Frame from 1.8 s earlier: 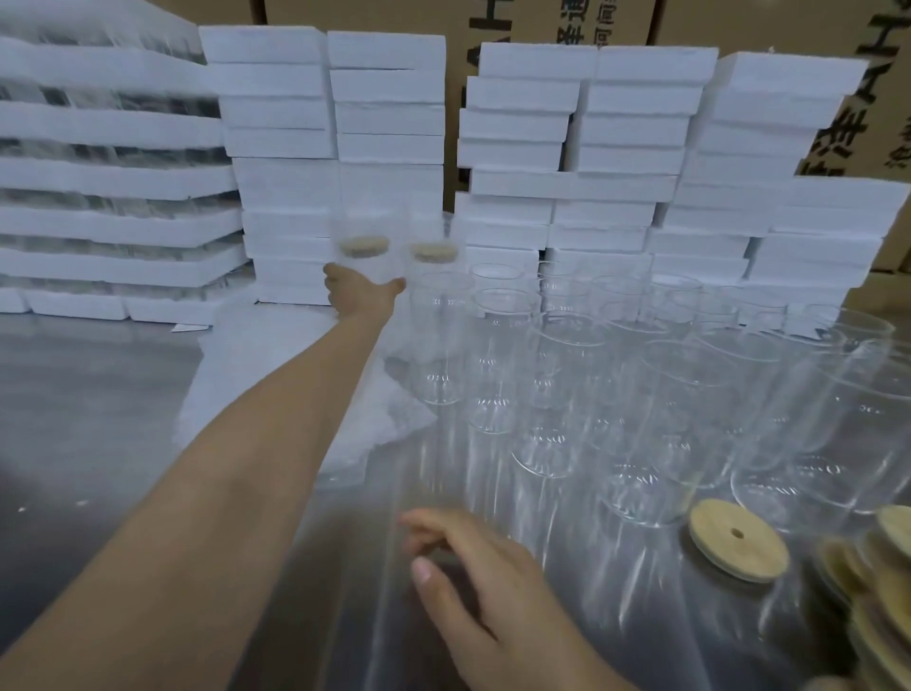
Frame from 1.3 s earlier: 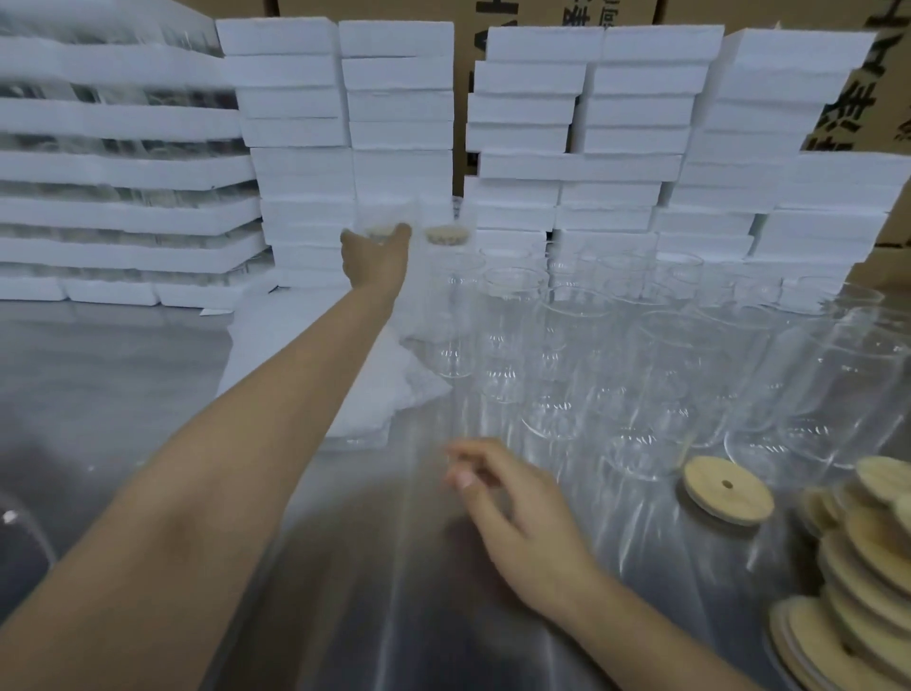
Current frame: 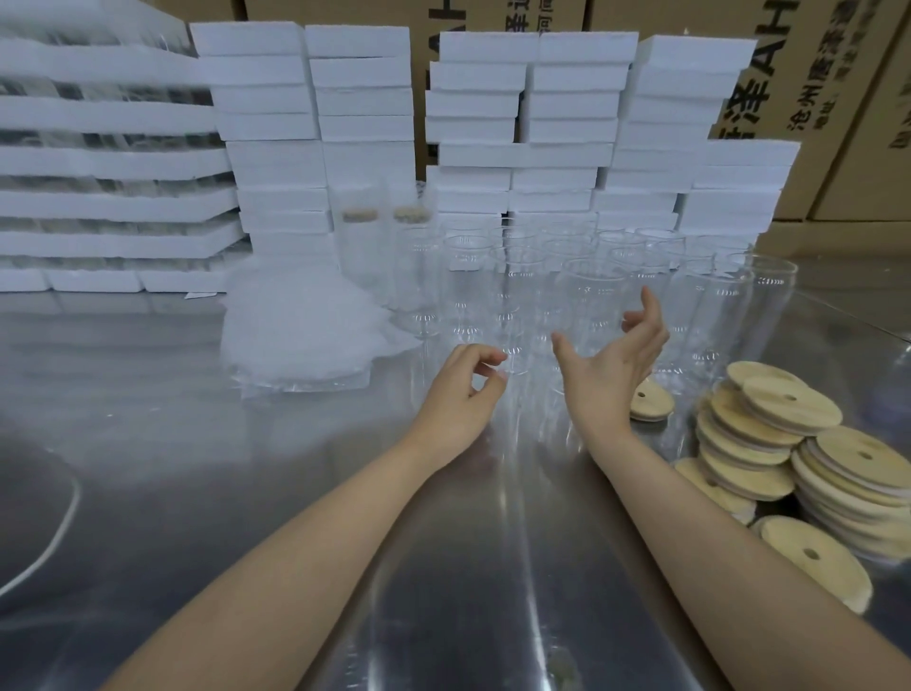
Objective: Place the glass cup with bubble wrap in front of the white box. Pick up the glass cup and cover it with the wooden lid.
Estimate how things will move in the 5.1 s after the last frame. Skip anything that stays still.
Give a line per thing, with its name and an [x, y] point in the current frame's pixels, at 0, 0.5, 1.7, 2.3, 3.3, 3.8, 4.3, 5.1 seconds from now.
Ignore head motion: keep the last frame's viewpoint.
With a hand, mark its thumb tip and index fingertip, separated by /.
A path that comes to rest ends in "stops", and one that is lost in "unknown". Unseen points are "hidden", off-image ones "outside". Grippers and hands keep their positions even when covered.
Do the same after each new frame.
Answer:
clear glass cup: [589, 331] [571, 322] [469, 340] [464, 331] [534, 273] [524, 285] [538, 299] [482, 348]
round wooden lid: [649, 399] [649, 399] [649, 399] [649, 399] [649, 399] [552, 384] [461, 370] [441, 301]
left hand: [500, 370]/[508, 360] [503, 346]/[502, 329] [424, 320]/[442, 321] [423, 314]/[469, 322] [483, 370]/[495, 353] unknown
right hand: [552, 334]/[638, 292] [545, 328]/[622, 280] [480, 354]/[511, 298] [489, 345]/[480, 311] [491, 332]/[557, 257] [560, 280]/[466, 318] [522, 331]/[579, 253] [476, 410]/[495, 292]

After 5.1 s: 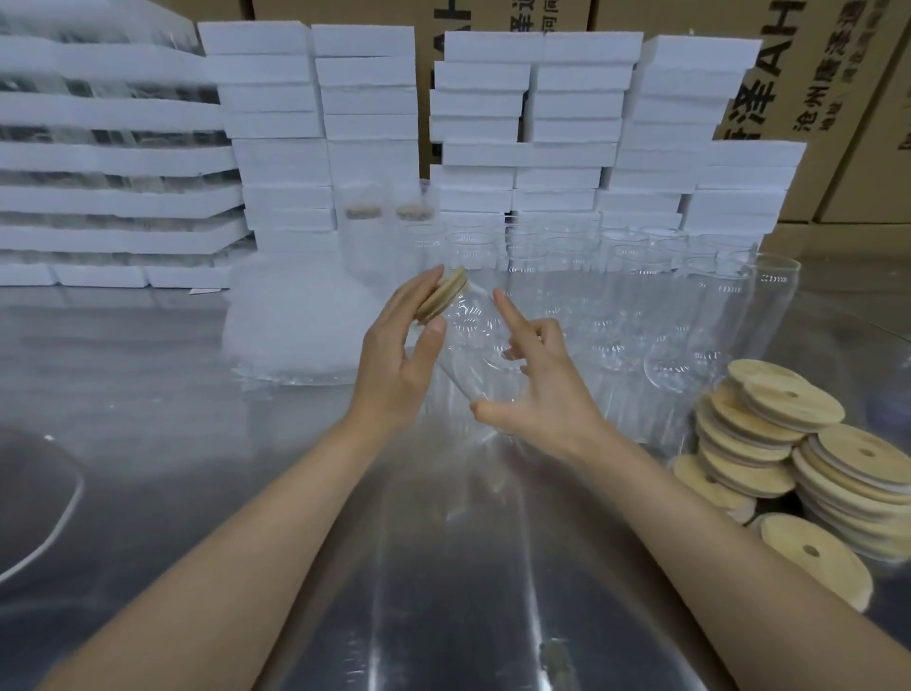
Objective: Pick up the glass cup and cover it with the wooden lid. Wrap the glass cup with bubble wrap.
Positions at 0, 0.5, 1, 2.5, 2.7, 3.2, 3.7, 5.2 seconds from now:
clear glass cup: [481, 342] [486, 354] [500, 342] [546, 331] [545, 339] [559, 348] [542, 314] [536, 320]
round wooden lid: [441, 295] [452, 296] [489, 275] [548, 276] [550, 276] [579, 280] [631, 277] [621, 293]
bubble wrap bag: hidden hidden [309, 311] [452, 433] [428, 384] [373, 353] [403, 394] [402, 394]
left hand: [445, 311]/[444, 270] [462, 303]/[476, 272] [321, 331]/[311, 309] [397, 349]/[399, 340] [366, 300]/[358, 307] [453, 396]/[433, 411] [482, 429]/[463, 415] [480, 407]/[454, 414]
right hand: [474, 404]/[494, 285] [468, 402]/[507, 290] [476, 378]/[521, 302] [517, 340]/[575, 260] [519, 340]/[575, 264] [539, 316]/[605, 270] [590, 278]/[635, 291] [570, 293]/[629, 303]

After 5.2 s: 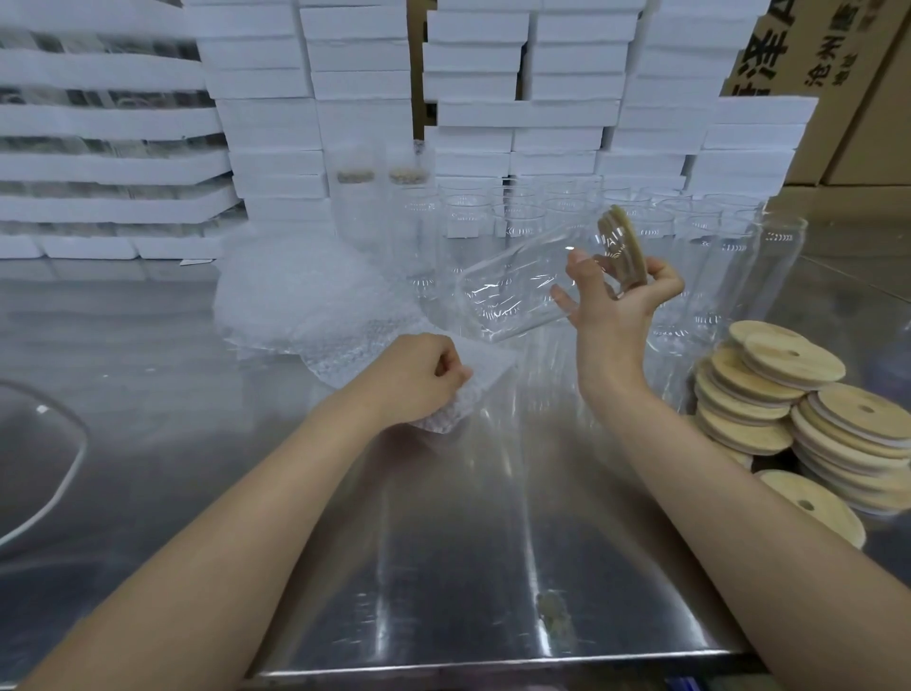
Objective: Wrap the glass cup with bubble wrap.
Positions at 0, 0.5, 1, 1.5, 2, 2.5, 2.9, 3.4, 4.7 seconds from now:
clear glass cup: [534, 281] [527, 280] [479, 305] [471, 306] [480, 288] [450, 287] [456, 322] [464, 319] [514, 299]
round wooden lid: [622, 248] [621, 250] [563, 266] [539, 293] [562, 273] [443, 211] [448, 248] [460, 244] [545, 222]
bubble wrap bag: [399, 359] [389, 355] [396, 334] [378, 320] [451, 292] [454, 283] [459, 297] [471, 298] [514, 272]
left hand: [478, 371]/[452, 379] [435, 355]/[443, 374] [406, 302]/[415, 306] [476, 354]/[474, 250] [461, 357]/[445, 236] [480, 318]/[404, 248] [474, 291]/[453, 264] [477, 329]/[449, 280] [420, 280]/[447, 323]
right hand: [570, 252]/[630, 261] [556, 252]/[624, 259] [503, 282]/[580, 277] [484, 297]/[549, 305] [513, 269]/[565, 264] [524, 251]/[530, 225] [496, 288]/[503, 295] [549, 251]/[511, 259] [493, 311]/[519, 264]

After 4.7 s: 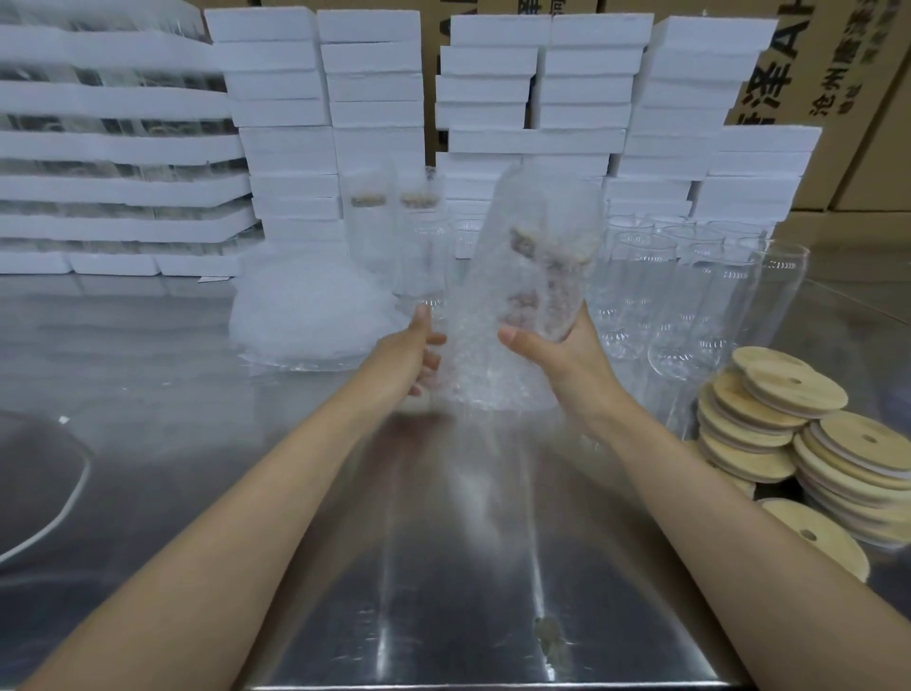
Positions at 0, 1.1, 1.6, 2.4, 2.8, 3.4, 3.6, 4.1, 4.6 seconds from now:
clear glass cup: [518, 322] [486, 348] [494, 351] [491, 352] [501, 353] [490, 354] [463, 340] [459, 338] [409, 32]
round wooden lid: [548, 249] [481, 276] [493, 282] [492, 282] [502, 281] [494, 275] [454, 262] [458, 262] outside
bubble wrap bag: [518, 296] [486, 323] [499, 322] [498, 324] [509, 325] [502, 329] [479, 318] [467, 312] [415, 24]
left hand: [427, 303]/[453, 343] [500, 341]/[470, 287] [526, 366]/[478, 283] [511, 364]/[479, 295] [521, 367]/[488, 298] [514, 373]/[475, 309] [488, 345]/[455, 297] [483, 328]/[440, 289] [440, 35]/outside
right hand: [497, 334]/[523, 288] [532, 285]/[511, 277] [528, 279]/[532, 234] [552, 265]/[536, 252] [608, 232]/[594, 235] [529, 382]/[507, 388] [511, 363]/[501, 369] [493, 343]/[476, 339] [434, 352]/[418, 361]

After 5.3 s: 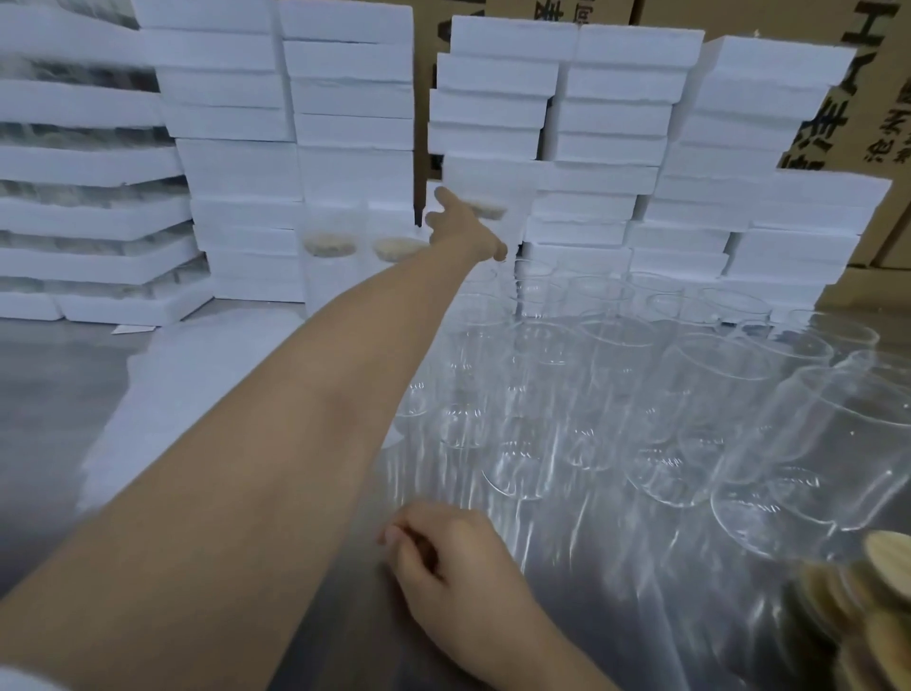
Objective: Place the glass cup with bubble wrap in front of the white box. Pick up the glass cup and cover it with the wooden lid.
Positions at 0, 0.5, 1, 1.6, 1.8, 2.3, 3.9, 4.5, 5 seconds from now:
clear glass cup: [481, 245] [467, 275] [468, 309] stops
round wooden lid: [483, 208] [476, 232] [468, 256] stops
bubble wrap bag: [484, 231] [470, 260] [470, 294] stops
clear glass cup: [531, 413] [531, 413] [531, 413] [531, 413] [516, 410] [494, 486] [488, 464] [493, 488] [492, 488]
left hand: [506, 253]/[436, 188] [495, 224]/[475, 242] [420, 280]/[426, 247] [497, 515]/[455, 446] [524, 511]/[467, 436] [489, 509]/[471, 461] [412, 466]/[454, 435] [433, 497]/[424, 430] outside
right hand: [386, 525]/[381, 541] [387, 530]/[377, 543] [456, 496]/[423, 506] [557, 492]/[581, 425] [538, 484]/[559, 425] [585, 487]/[492, 455] [528, 498]/[521, 436] [485, 552]/[500, 437] [495, 557]/[551, 429]

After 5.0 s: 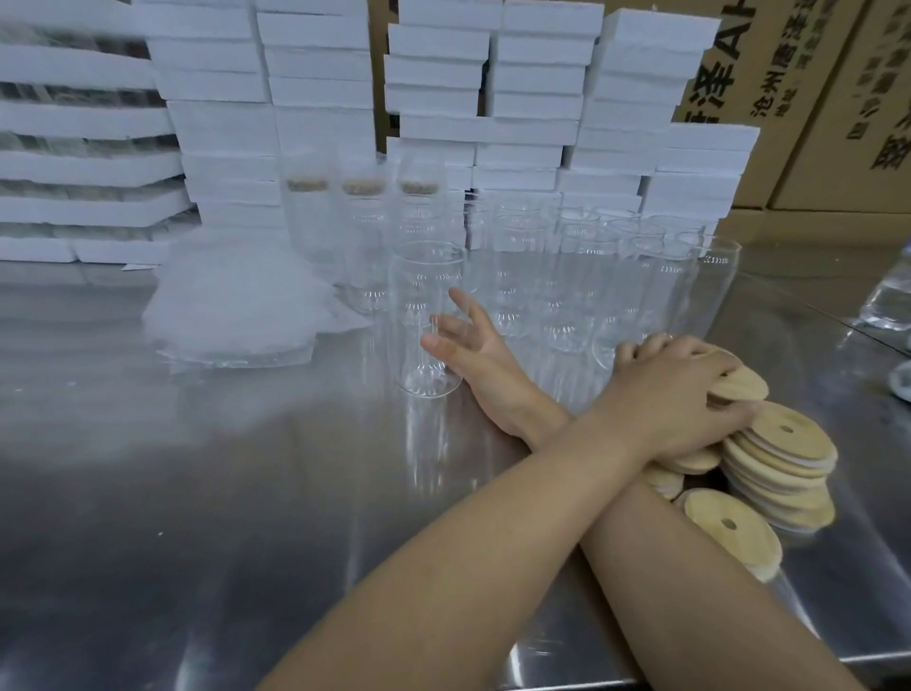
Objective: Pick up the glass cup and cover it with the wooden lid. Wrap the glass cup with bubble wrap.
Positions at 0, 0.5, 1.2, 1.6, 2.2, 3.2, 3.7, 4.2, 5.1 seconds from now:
clear glass cup: [428, 319] [441, 333] [415, 329] [414, 336] [422, 328] [447, 320] [452, 316] [498, 281] [459, 299]
round wooden lid: [729, 379] [448, 219] [383, 204] [407, 254] [420, 252] [450, 247] [453, 246] [569, 237] [532, 272]
bubble wrap bag: hidden hidden hidden hidden [216, 296] [285, 243] [316, 318] [324, 323] [306, 337]
left hand: [755, 403]/[738, 356] [484, 246]/[449, 205] [367, 196]/[386, 194] [420, 251]/[428, 249] [347, 265]/[339, 220] [343, 246]/[333, 228] [402, 359]/[400, 317] [426, 387]/[406, 374] [370, 332]/[383, 342]
right hand: [423, 336]/[465, 277] [418, 344]/[429, 314] [396, 354]/[414, 296] [390, 356]/[413, 300] [400, 350]/[427, 297] [420, 333]/[456, 291] [429, 308]/[484, 223] [514, 254]/[581, 251] [483, 274]/[536, 288]

